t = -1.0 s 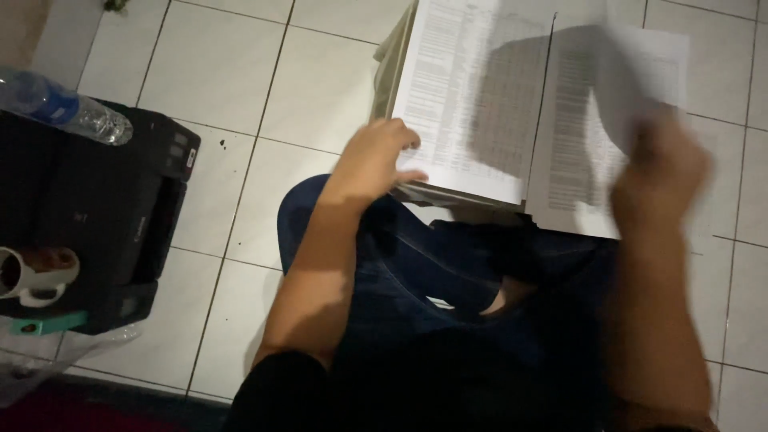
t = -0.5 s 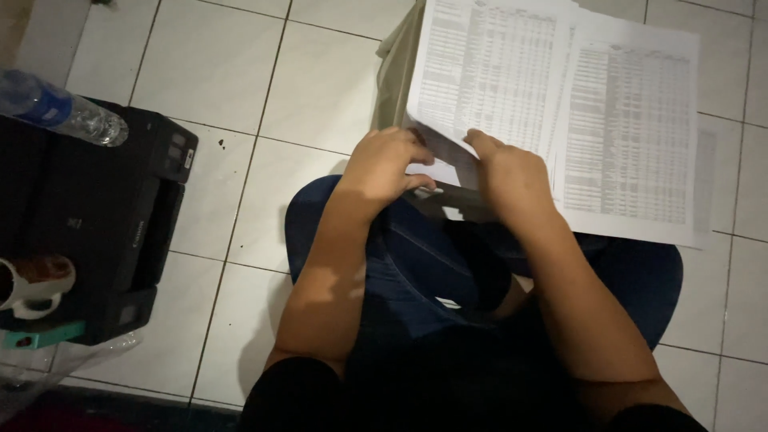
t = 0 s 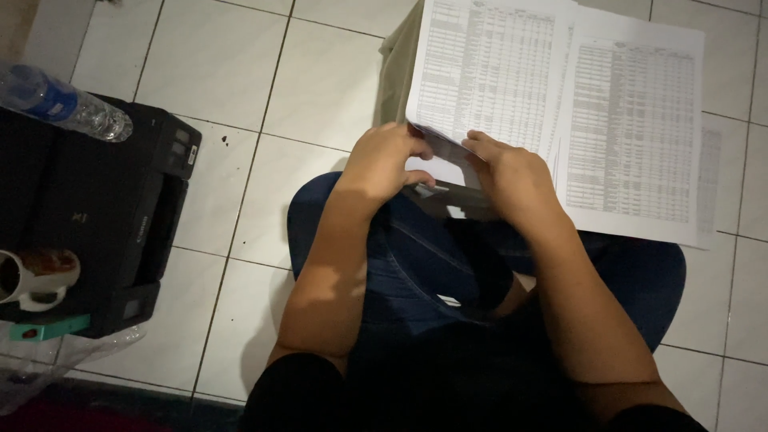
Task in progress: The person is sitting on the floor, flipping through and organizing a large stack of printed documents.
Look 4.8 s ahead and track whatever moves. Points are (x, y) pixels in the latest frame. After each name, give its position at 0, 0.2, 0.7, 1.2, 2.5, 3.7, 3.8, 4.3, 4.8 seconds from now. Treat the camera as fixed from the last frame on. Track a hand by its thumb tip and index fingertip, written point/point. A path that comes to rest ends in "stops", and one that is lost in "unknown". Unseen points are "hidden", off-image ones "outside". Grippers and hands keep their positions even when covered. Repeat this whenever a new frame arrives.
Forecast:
bunch of printed sheets: (490, 74) (491, 74) (497, 80) (764, 132) (692, 91) outside (715, 111) (636, 131) (670, 105)
left hand: (433, 184)/(424, 163) (434, 181)/(424, 162) (430, 157)/(432, 153) (595, 202)/(586, 201) (448, 174)/(443, 149) (585, 232)/(574, 211) (578, 235)/(564, 205) (556, 207)/(559, 222) (457, 164)/(449, 143)
right hand: (476, 157)/(465, 146) (475, 157)/(464, 147) (451, 174)/(465, 143) outside (720, 145)/(710, 176) outside (764, 191)/(759, 128) (630, 228)/(622, 190) (691, 166)/(675, 183)

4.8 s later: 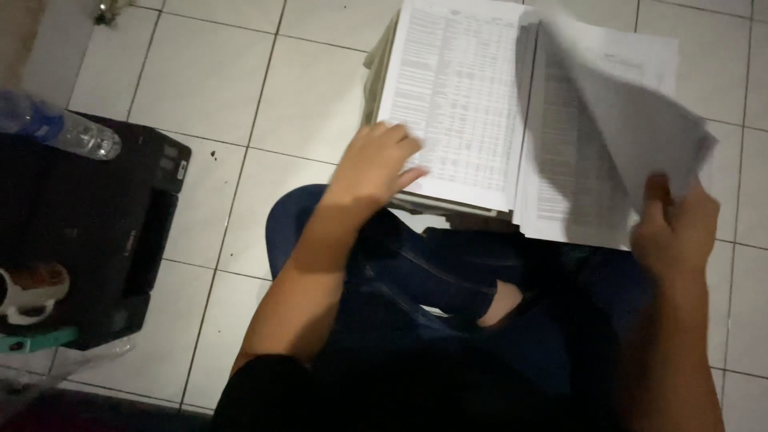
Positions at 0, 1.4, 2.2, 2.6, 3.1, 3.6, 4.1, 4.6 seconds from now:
bunch of printed sheets: (636, 110) (449, 90) (598, 134) (612, 135) (620, 96) (447, 86) (479, 83) (605, 119)
left hand: (424, 173)/(417, 152) (398, 167)/(400, 162) (561, 241)/(554, 215) (575, 223)/(569, 228) (418, 189)/(412, 161) (410, 178)/(406, 179) (474, 171)/(478, 152) (551, 243)/(535, 226)
right hand: (659, 172)/(645, 190) (431, 187)/(429, 152) (629, 237)/(605, 198) (584, 246)/(591, 203) (625, 162)/(613, 162) (452, 174)/(428, 155) (506, 132)/(506, 140) (657, 199)/(639, 176)

